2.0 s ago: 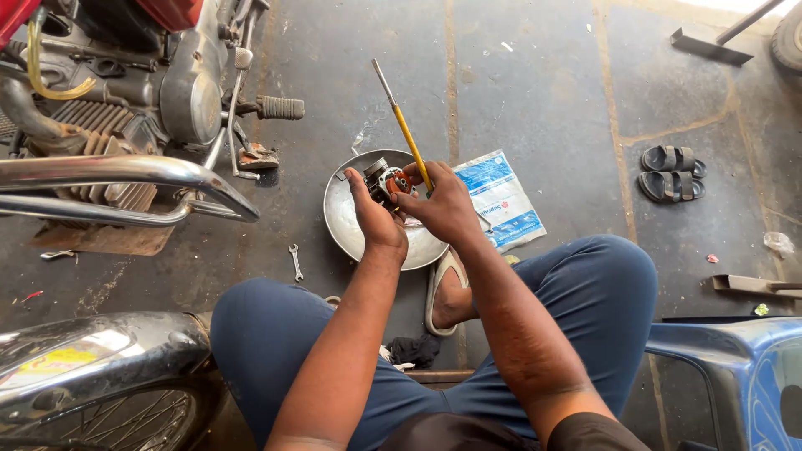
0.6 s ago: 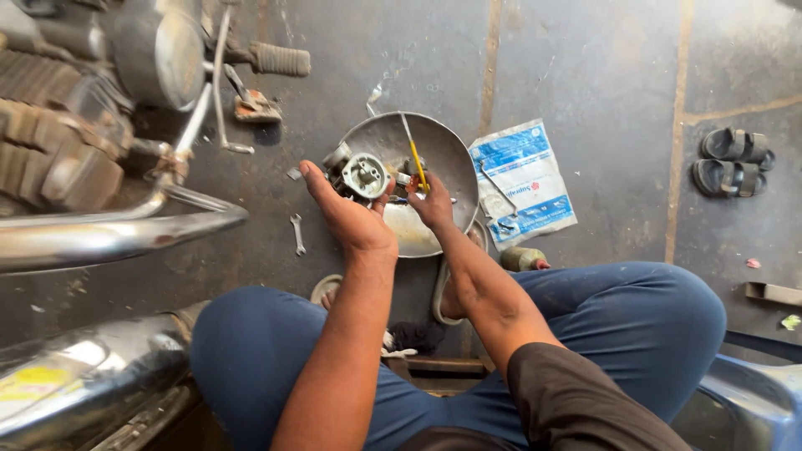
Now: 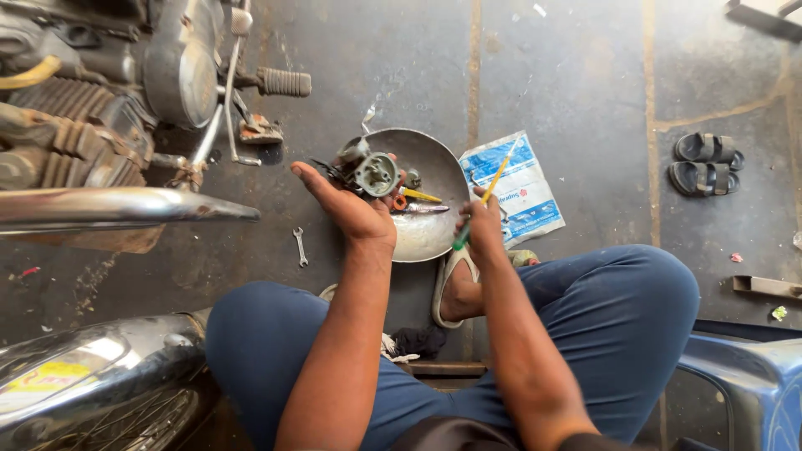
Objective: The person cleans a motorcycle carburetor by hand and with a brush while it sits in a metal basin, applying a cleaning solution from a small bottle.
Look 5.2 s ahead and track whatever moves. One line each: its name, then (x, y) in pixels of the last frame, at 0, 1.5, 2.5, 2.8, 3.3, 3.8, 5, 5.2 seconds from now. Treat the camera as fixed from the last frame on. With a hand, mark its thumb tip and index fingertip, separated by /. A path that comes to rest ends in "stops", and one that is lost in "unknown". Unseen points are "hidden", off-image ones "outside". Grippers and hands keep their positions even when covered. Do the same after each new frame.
metal carburetor body: (367, 170) (365, 201) (403, 175) (399, 175) (397, 180) (383, 187) (374, 191) (376, 192)
small bottle with red cap: (523, 259) (523, 259) (523, 259) (498, 247) (504, 229) (456, 129) stops
left hand: (291, 167)/(359, 142) (333, 168)/(366, 194) (373, 145)/(402, 167) (368, 147)/(398, 167) (367, 154)/(395, 172) (352, 165)/(377, 179) (337, 184)/(371, 183) (339, 184)/(368, 183)
right hand: (472, 204)/(475, 188) (484, 222)/(484, 216) (474, 205)/(487, 210) (488, 223)/(510, 232) (510, 233)/(517, 225) (462, 135)/(464, 128) (411, 186)/(409, 179) (407, 194)/(404, 187)

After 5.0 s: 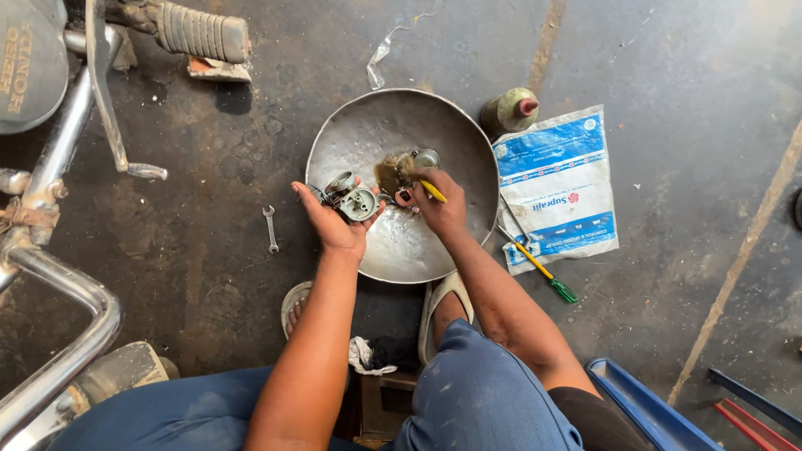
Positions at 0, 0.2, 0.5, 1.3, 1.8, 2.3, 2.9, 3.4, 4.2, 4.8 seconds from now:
metal carburetor body: (350, 198) (354, 196) (365, 190) (384, 190) (388, 191) (392, 191) (391, 196) (393, 198) (393, 185) (402, 186)
yellow-handled paintbrush: (420, 182) (411, 188) (437, 186) (402, 208) (405, 204) (417, 208) (417, 201) (413, 200) (399, 206) (413, 194)
left hand: (290, 186)/(350, 178) (294, 186)/(349, 171) (324, 169)/(357, 165) (362, 171)/(382, 174) (367, 174)/(388, 175) (363, 165)/(397, 170) (368, 168)/(395, 172) (375, 165)/(399, 174) (374, 163)/(384, 165) (379, 170)/(395, 169)
right hand: (414, 185)/(412, 173) (405, 193)/(403, 181) (421, 186)/(423, 175) (399, 207)/(401, 194) (403, 198)/(408, 186) (417, 196)/(425, 184) (411, 194)/(419, 181) (410, 197)/(416, 182) (399, 201)/(405, 186) (403, 191)/(409, 177)

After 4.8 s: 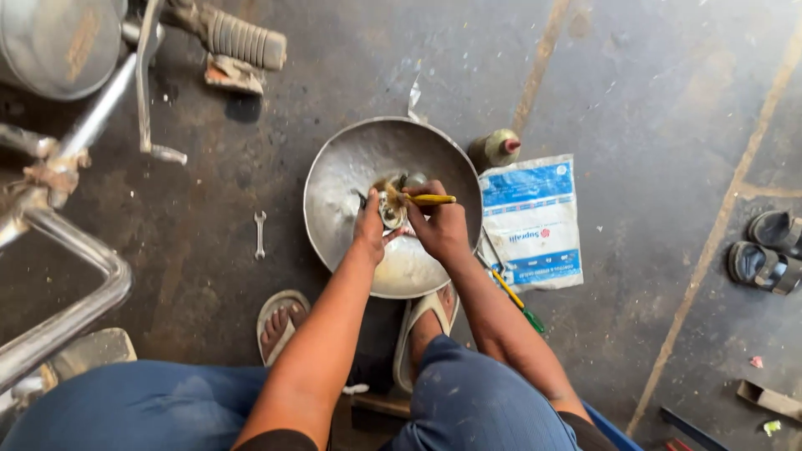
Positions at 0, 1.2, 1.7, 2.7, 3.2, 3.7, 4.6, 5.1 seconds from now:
metal carburetor body: (390, 208) (372, 206) (347, 204) (375, 209) (379, 208) (379, 211) (372, 212) (361, 201)
yellow-handled paintbrush: (420, 199) (411, 199) (393, 226) (420, 208) (414, 215) (413, 212) (420, 212) (398, 213)
left hand: (371, 190)/(384, 192) (353, 189)/(378, 192) (326, 177)/(349, 185) (360, 182)/(388, 186) (366, 184)/(374, 188) (367, 187)/(376, 192) (355, 184)/(376, 194) (348, 178)/(363, 187)
right hand: (399, 206)/(405, 194) (401, 209)/(408, 199) (396, 230)/(386, 221) (407, 216)/(398, 197) (394, 213)/(391, 202) (395, 214)/(394, 203) (403, 215)/(401, 204) (397, 222)/(399, 210)

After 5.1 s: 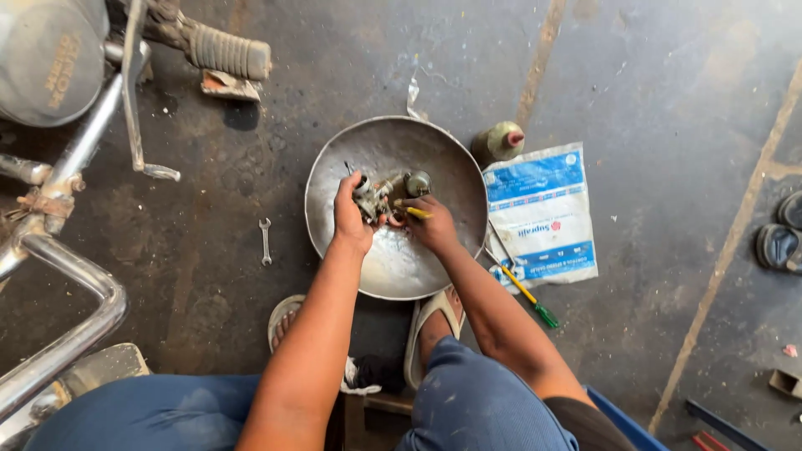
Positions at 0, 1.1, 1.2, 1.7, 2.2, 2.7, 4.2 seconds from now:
metal carburetor body: (367, 199) (364, 203) (364, 204) (361, 204) (361, 200) (375, 204) (365, 177)
yellow-handled paintbrush: (407, 208) (411, 235) (422, 230) (419, 213) (441, 216) stops
blue and pink toothbrush: (413, 237) (413, 237) (413, 237) (413, 237) (409, 235) (419, 226) (424, 216)
left hand: (353, 178)/(368, 185) (341, 202)/(370, 190) (340, 199)/(370, 188) (339, 191)/(369, 186) (328, 171)/(354, 179) (343, 167)/(372, 180) (342, 149)/(375, 158)
right hand: (407, 218)/(408, 206) (391, 232)/(391, 219) (403, 226)/(403, 213) (399, 214)/(404, 202) (412, 246)/(412, 235) (418, 234)/(416, 221) (406, 238)/(406, 230)

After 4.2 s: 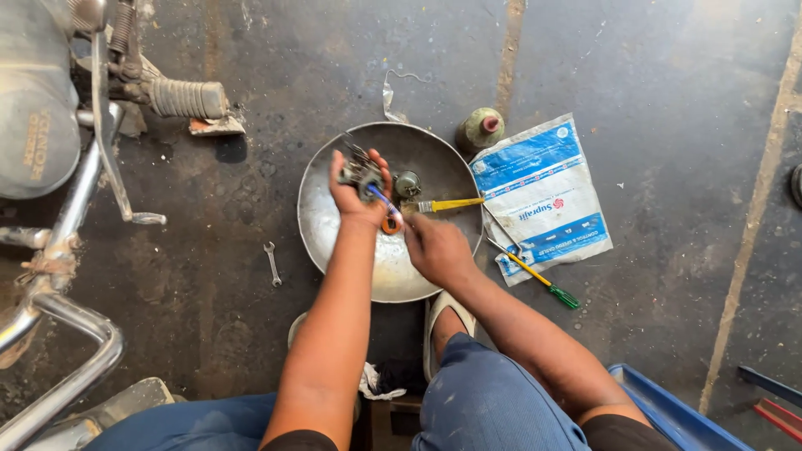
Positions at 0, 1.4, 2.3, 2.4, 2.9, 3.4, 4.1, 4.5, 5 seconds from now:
metal carburetor body: (361, 177) (352, 171) (347, 182) (352, 187) (361, 196) (363, 196) (348, 194) (366, 198) (369, 195)
blue and pink toothbrush: (392, 210) (389, 213) (394, 213) (397, 220) (403, 220) (403, 213) (416, 208) (403, 213) (401, 215)
left hand: (334, 153)/(366, 156) (324, 150)/(358, 158) (337, 165)/(316, 181) (349, 165)/(323, 179) (361, 175)/(327, 192) (357, 172)/(331, 190) (333, 171)/(349, 181) (361, 174)/(361, 182) (361, 169)/(363, 173)
right hand: (403, 231)/(402, 222) (404, 233)/(407, 227) (412, 229)/(411, 219) (410, 229)/(412, 220) (413, 231)/(414, 223) (413, 225)/(411, 216) (425, 219)/(424, 208) (411, 220)/(409, 207) (410, 226)/(411, 218)

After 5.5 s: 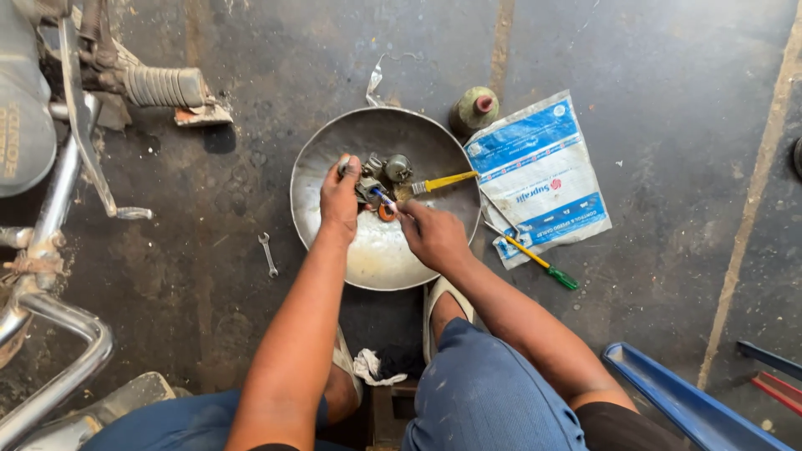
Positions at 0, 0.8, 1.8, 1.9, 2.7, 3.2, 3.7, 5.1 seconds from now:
metal carburetor body: (366, 187) (362, 192) (367, 184) (370, 192) (360, 193) (344, 184) (343, 181) (372, 191)
blue and pink toothbrush: (393, 207) (392, 209) (403, 201) (398, 211) (392, 217) (416, 193) (405, 199) (394, 188)
left hand: (349, 159)/(352, 156) (351, 170)/(353, 182) (358, 169)/(359, 180) (357, 166)/(358, 174) (350, 171)/(353, 168) (329, 167)/(333, 170) (326, 169)/(342, 180) (358, 176)/(364, 189)
right hand: (400, 219)/(400, 211) (410, 222)/(403, 211) (413, 219)/(414, 211) (410, 223)/(413, 217) (406, 229)/(409, 223) (420, 202)/(422, 196) (416, 208)/(418, 200) (403, 199)/(401, 192)

